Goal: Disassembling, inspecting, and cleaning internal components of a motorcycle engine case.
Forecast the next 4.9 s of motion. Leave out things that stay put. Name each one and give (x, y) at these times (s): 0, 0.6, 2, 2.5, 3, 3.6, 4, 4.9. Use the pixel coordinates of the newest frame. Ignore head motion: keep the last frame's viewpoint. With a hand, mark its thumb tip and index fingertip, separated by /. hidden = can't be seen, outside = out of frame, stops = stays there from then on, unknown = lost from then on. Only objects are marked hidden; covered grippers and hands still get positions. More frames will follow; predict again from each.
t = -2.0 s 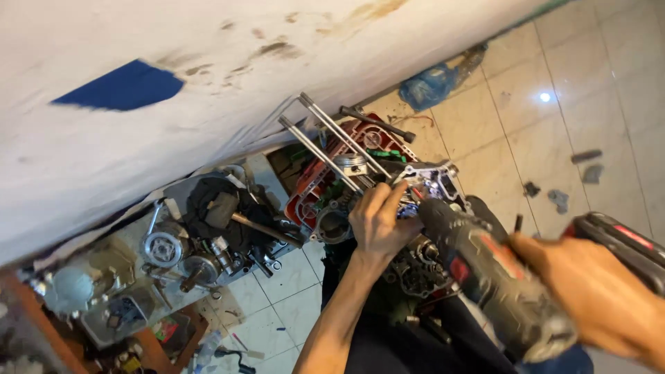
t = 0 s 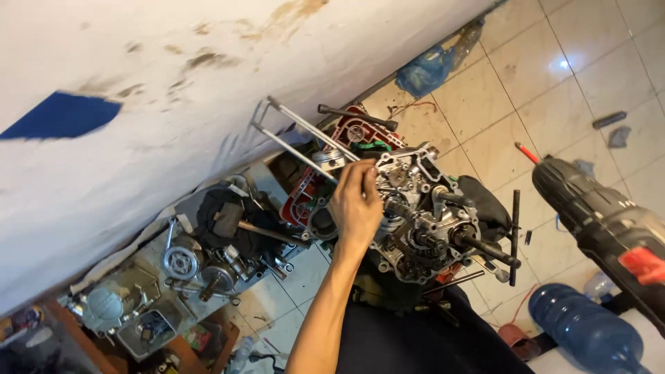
cordless drill with red bit: (611, 231) (559, 272) (512, 324) (527, 349) (543, 326) (555, 345) (549, 350) hidden
left hand: (375, 168)/(375, 165) (380, 182)/(387, 174) (483, 315)/(475, 299) outside (490, 354)/(496, 355) (483, 372)/outside outside outside
right hand: (650, 355)/(624, 324) (496, 343)/(482, 326) (525, 365)/(509, 359) (583, 349)/(562, 342) (588, 337)/(565, 321) (595, 352)/(568, 328) (594, 361)/(567, 336) unknown

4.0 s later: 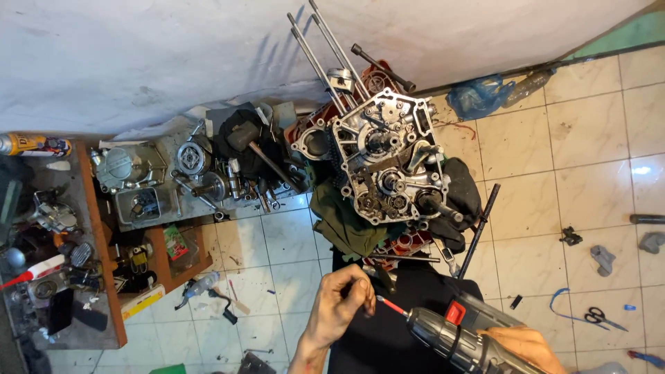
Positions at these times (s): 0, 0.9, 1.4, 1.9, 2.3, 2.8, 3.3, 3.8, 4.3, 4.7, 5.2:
cordless drill with red bit: (464, 343) hidden hidden (209, 230) (166, 273) (99, 266) outside outside outside outside (14, 168)
left hand: (370, 287)/(369, 301) (264, 277)/(268, 277) (127, 225)/(134, 216) (55, 243)/(69, 228) (74, 285)/(98, 256) (18, 294)/outside outside outside outside outside outside

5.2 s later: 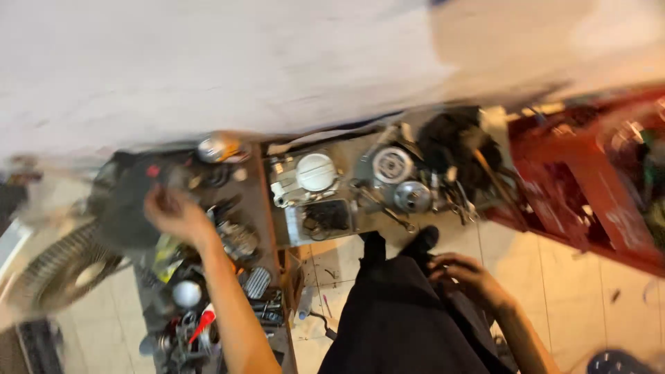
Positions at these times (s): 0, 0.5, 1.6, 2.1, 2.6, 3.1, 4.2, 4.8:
rubber mallet with wooden handle: (482, 163) (482, 163) (482, 163) (482, 163) (467, 144) (462, 147) (468, 160) (470, 161)
steel clutch drum with gear shaft: (412, 197) (412, 197) (412, 197) (412, 197) (412, 197) (412, 197) (403, 199) (384, 246)
left hand: (183, 182)/(172, 186) (406, 245)/(404, 241) (467, 180)/(460, 182) (467, 155)/(462, 150) (409, 252)/(408, 247) (387, 221)/(382, 219) (416, 205)/(405, 205) (391, 250)/(385, 253)
right hand: (449, 271)/(438, 263) (459, 282)/(458, 270) (578, 290)/(572, 287) (496, 202)/(498, 188) (497, 186)/(498, 184) (487, 200)/(489, 196) (487, 216)/(497, 218) (481, 202)/(490, 189)

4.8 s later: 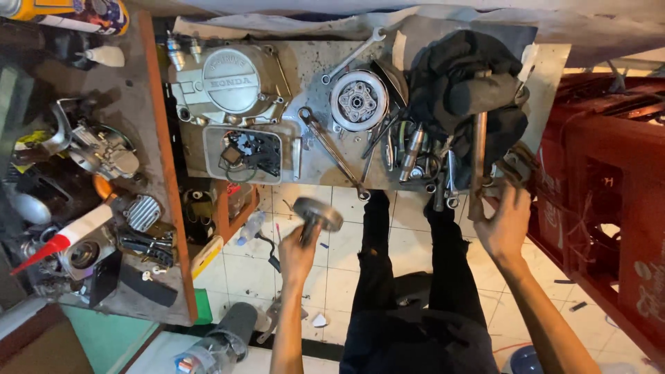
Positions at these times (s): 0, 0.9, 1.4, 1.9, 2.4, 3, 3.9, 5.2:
steel clutch drum with gear shaft: (316, 216) (339, 273) (320, 265) (325, 256) (327, 255) (324, 242) (321, 160) (332, 162)
round silver clutch assembly: (359, 101) (352, 101) (338, 132) (351, 203) (312, 99) (310, 106) (315, 113) (315, 113)
left hand: (319, 226)/(314, 226) (336, 281)/(333, 285) (317, 274)/(316, 278) (323, 263)/(319, 268) (321, 262)/(322, 266) (321, 251)/(319, 254) (327, 173)/(314, 176) (348, 175)/(335, 156)
right hand: (469, 199)/(491, 184) (345, 111)/(376, 95) (336, 140)/(364, 115) (359, 205)/(366, 183) (313, 106)/(336, 83) (311, 116)/(327, 109) (380, 123)/(385, 116) (420, 132)/(413, 125)

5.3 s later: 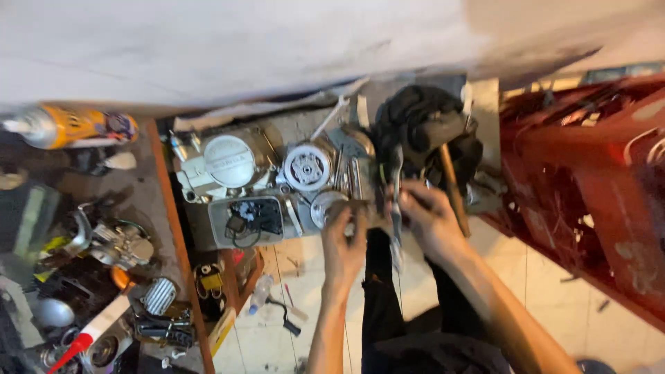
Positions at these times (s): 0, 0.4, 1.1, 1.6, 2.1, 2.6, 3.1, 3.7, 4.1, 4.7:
white toothbrush: (397, 206) (585, 306) outside outside outside outside outside outside outside outside
left hand: (360, 211)/(353, 201) (579, 255)/(571, 232) outside outside outside outside outside outside outside outside
right hand: (405, 196)/(395, 190) (568, 283)/(537, 266) outside outside outside outside outside outside outside outside

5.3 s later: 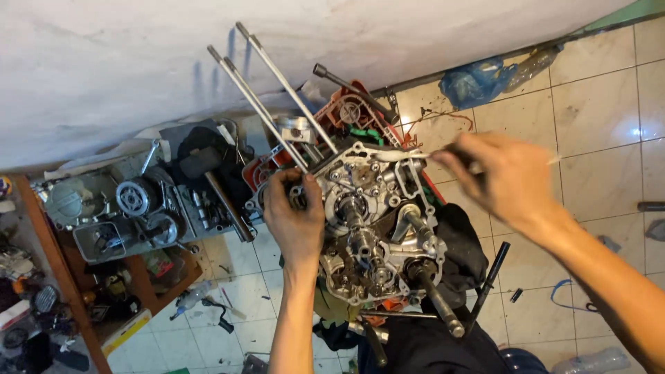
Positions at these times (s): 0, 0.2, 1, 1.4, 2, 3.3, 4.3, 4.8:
white toothbrush: (468, 157) (497, 174) (534, 143) (456, 177) (486, 229) (489, 303) (457, 311) (460, 319)
left hand: (308, 179)/(300, 181) (309, 178)/(299, 181) (311, 175)/(299, 180) (310, 175)/(298, 177) (308, 174)/(298, 178) (390, 347)/(387, 337) (411, 331)/(408, 318) (413, 336)/(412, 327)
right hand: (436, 165)/(454, 165) (455, 168)/(480, 172) (501, 156)/(527, 147) (456, 178)/(459, 175) (484, 229)/(496, 226) (474, 302)/(489, 289) (455, 316)/(461, 308) (466, 323)/(470, 317)

